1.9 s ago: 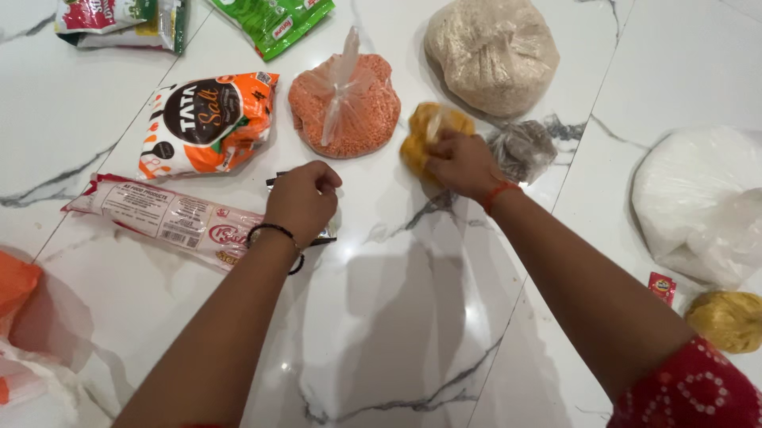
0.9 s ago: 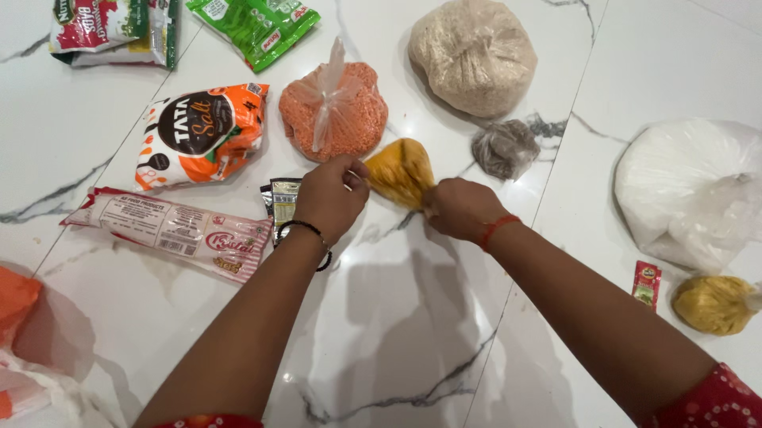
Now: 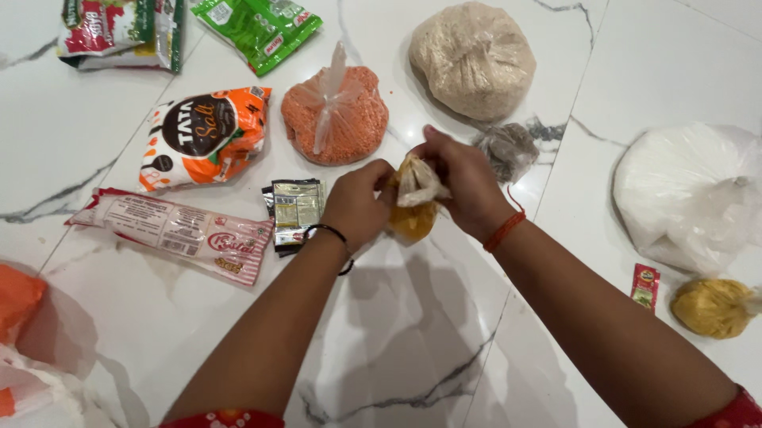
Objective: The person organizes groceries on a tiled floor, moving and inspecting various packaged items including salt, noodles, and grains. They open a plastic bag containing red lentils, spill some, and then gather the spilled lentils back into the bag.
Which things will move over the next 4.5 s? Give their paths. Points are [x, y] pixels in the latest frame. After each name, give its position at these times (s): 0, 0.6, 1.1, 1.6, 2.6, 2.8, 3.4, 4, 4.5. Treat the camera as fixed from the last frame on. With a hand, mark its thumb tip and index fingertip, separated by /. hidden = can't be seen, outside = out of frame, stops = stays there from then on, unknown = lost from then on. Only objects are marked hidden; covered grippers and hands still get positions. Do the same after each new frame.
small knotted bag of orange-yellow spice powder: [411, 204] [399, 200] [375, 208] [401, 188] outside [744, 248] stops
small knotted bag of grey-brown spice: [508, 150] [508, 150] [508, 150] [508, 150] [508, 150] [508, 150] [508, 150] [504, 149] [429, 181]
left hand: [395, 188]/[393, 178] [379, 193]/[361, 182] [367, 214]/[353, 176] [405, 185]/[404, 178] [547, 209]/[535, 189] [543, 210]/[529, 190] [469, 184]/[456, 164] [360, 177]/[355, 168] [362, 188]/[359, 178]
right hand: [428, 133]/[414, 155] [422, 192]/[429, 183] [386, 199]/[385, 203] [416, 180]/[441, 137] outside outside [670, 161]/[649, 155] [505, 172]/[521, 124] [484, 190]/[460, 181]

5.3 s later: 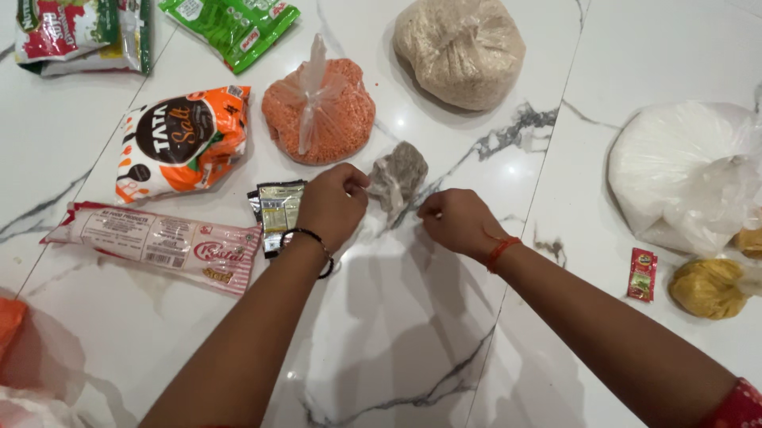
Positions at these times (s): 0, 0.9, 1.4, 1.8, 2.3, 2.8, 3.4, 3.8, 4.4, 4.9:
small knotted bag of grey-brown spice: [398, 176] [391, 177] [375, 183] [393, 198] [421, 186] [416, 175] [476, 189] [621, 232] [732, 300] [672, 306]
left hand: [363, 190]/[364, 182] [367, 189]/[374, 164] [335, 210]/[338, 203] [338, 198]/[343, 189] [344, 199]/[347, 191] [349, 194]/[352, 185] [418, 187]/[428, 181] [569, 187]/[580, 181] [641, 199]/[648, 197] [603, 201]/[608, 205]
right hand: [429, 218]/[420, 205] [413, 195]/[415, 186] [393, 221]/[400, 185] [416, 186]/[421, 177] [440, 198]/[439, 180] [442, 180]/[436, 162] [512, 194]/[518, 191] [702, 247]/[695, 251] outside outside

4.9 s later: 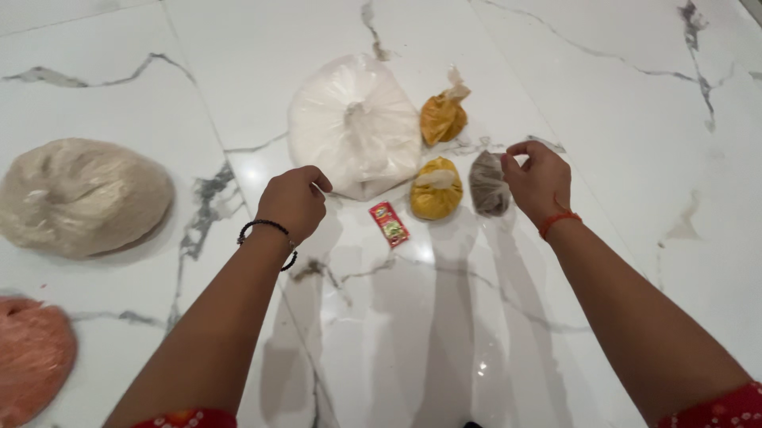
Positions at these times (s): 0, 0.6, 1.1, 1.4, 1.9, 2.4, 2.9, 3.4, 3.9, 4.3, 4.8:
orange and white Tata Salt packet: outside outside outside outside outside outside outside outside [94, 416] outside outside
black and silver spice sachets: outside outside outside outside outside [36, 423] [48, 412] stops
left hand: [311, 199]/[323, 193] [124, 307]/[128, 294] outside outside outside outside outside outside outside outside outside/[8, 427]
right hand: [508, 161]/[509, 159] [289, 202]/[293, 195] [83, 342]/[86, 326] [29, 424]/[12, 404] outside [71, 371]/[76, 361] [81, 358]/[96, 350] [93, 373]/[120, 345] [131, 368]/[147, 337] [154, 368]/[167, 354] outside/[60, 394]

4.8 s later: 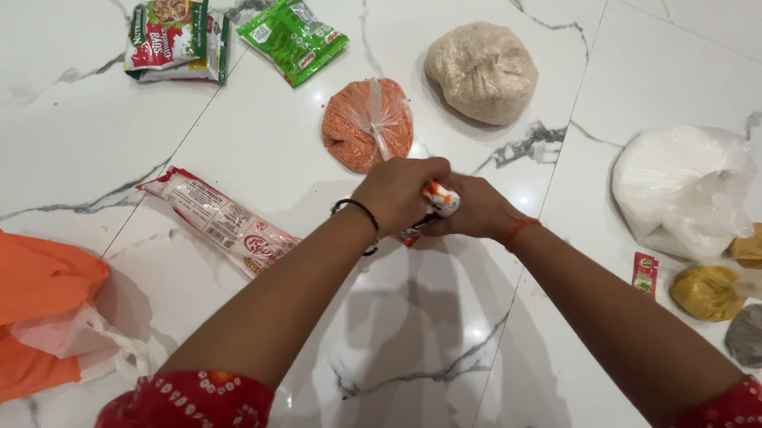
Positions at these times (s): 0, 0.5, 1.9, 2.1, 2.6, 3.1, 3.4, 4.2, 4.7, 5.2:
orange and white Tata Salt packet: [431, 204] [464, 203] [492, 190] [507, 185] [532, 191] [628, 221] [694, 259] [735, 358] [706, 369] [706, 369]
left hand: [431, 200]/[438, 184] [387, 165]/[392, 142] [490, 168]/[479, 172] [507, 171]/[495, 158] [523, 157]/[512, 161] [627, 176]/[598, 183] [707, 216]/[660, 222] [737, 328]/[721, 320] [717, 292]/[691, 274] [566, 196]/[545, 184]
right hand: [425, 237]/[428, 188] [490, 185]/[490, 199] [523, 194]/[508, 184] [549, 175]/[520, 173] [556, 193]/[527, 191] [657, 227]/[634, 218] [734, 272]/[709, 255] outside outside [736, 231]/[684, 224]

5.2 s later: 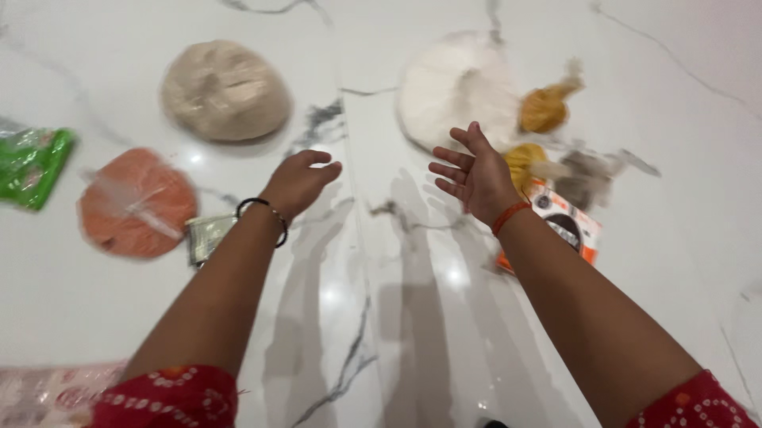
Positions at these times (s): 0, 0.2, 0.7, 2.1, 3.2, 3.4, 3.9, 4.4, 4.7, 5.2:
black and silver spice sachets: [210, 239] [210, 239] [220, 222] [263, 235] [289, 199] [283, 199] [295, 200] [302, 198] [289, 225] [296, 186]
left hand: [339, 166]/[327, 161] [226, 188]/[222, 188] [152, 241]/[152, 239] [242, 234]/[233, 223] [250, 165]/[279, 169] [232, 158]/[275, 167] [266, 174]/[274, 176] [250, 220]/[254, 182] [269, 222]/[290, 193] [282, 207]/[277, 189]
right hand: [475, 125]/[453, 134] [375, 129]/[358, 141] [237, 253]/[208, 199] [285, 215]/[276, 204] [267, 231]/[296, 169] [268, 206]/[292, 162] [291, 186]/[299, 158] [339, 169]/[351, 158] [320, 168]/[322, 165] [306, 190]/[306, 179]

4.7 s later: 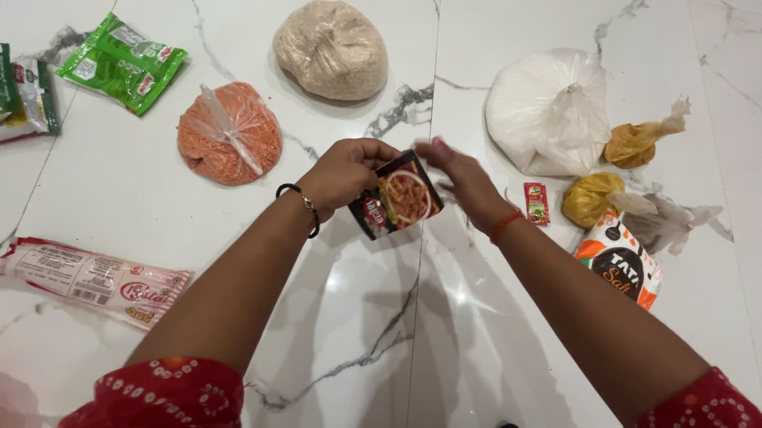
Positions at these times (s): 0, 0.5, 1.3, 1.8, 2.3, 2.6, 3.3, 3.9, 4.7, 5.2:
black and silver spice sachets: [396, 195] [412, 159] [453, 168] [484, 173] [637, 203] [663, 212] [731, 255] [731, 255] hidden hidden
left hand: [378, 188]/[402, 165] [394, 176]/[384, 159] [418, 173]/[388, 144] [473, 190]/[458, 175] [471, 203]/[475, 192] [511, 197]/[512, 189] [617, 185]/[618, 175] [506, 146]/[507, 138] [177, 190]/[179, 179] [135, 267]/[53, 303]
right hand: [438, 147]/[426, 145] [423, 165]/[418, 155] [456, 176]/[450, 164] [487, 184]/[480, 184] [634, 220]/[637, 212] [662, 230]/[665, 220] [743, 249]/[754, 260] [660, 154]/[644, 152] [354, 138]/[349, 136] [253, 180]/[253, 183]

